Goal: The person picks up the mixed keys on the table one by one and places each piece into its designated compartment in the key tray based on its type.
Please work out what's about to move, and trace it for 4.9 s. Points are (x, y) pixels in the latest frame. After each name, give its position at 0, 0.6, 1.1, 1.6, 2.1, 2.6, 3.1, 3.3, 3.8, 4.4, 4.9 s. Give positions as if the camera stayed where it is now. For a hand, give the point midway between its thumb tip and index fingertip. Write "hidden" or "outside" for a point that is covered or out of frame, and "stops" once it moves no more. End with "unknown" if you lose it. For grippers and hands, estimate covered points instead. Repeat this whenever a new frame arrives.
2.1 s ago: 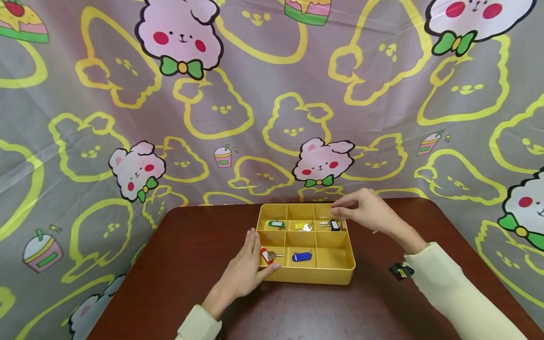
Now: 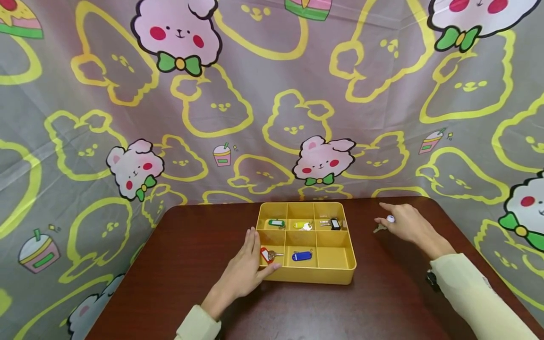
key with purple tag: (385, 224) (384, 225) (384, 225) (384, 224) (382, 228) (382, 228) (383, 229) (385, 227) (381, 224) (375, 218) (372, 217)
right hand: (378, 212) (384, 228) (385, 231) (388, 231) (387, 231) (388, 229) (385, 222) (384, 220) (383, 216) (378, 211) (374, 207)

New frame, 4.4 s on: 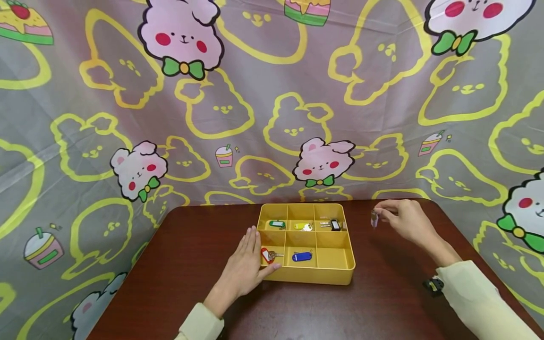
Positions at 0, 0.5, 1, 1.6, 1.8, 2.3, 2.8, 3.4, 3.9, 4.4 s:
key with purple tag: (374, 218) (370, 217) (363, 215) (352, 216) (349, 217) (340, 220) (333, 227) (330, 240) (330, 240) (327, 256)
right hand: (377, 212) (373, 208) (366, 207) (354, 206) (351, 207) (341, 212) (333, 219) (329, 231) stops

